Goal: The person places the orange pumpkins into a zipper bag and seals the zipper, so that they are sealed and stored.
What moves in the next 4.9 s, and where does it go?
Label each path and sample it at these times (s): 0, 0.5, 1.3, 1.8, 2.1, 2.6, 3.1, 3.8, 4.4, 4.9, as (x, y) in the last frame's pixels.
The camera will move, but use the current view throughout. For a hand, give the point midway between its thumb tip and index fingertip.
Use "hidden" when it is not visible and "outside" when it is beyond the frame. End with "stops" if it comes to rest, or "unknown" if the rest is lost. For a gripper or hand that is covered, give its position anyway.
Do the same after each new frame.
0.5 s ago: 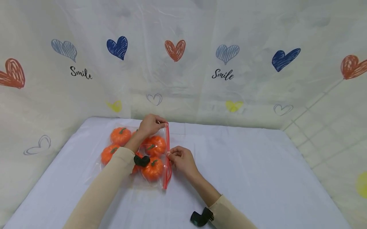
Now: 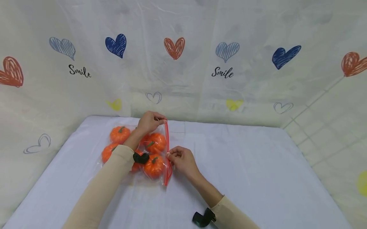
clear zipper bag of orange pumpkins: (138, 153) (138, 153) (138, 153) (138, 152) (138, 152) (138, 151) (138, 151) (141, 153) (146, 154) (151, 152)
left hand: (171, 121) (170, 120) (170, 119) (170, 119) (169, 118) (167, 116) (165, 115) (161, 113) (158, 111) (154, 112)
right hand: (172, 155) (172, 158) (173, 164) (173, 166) (173, 169) (174, 176) (174, 178) (184, 171) (194, 160) (199, 147)

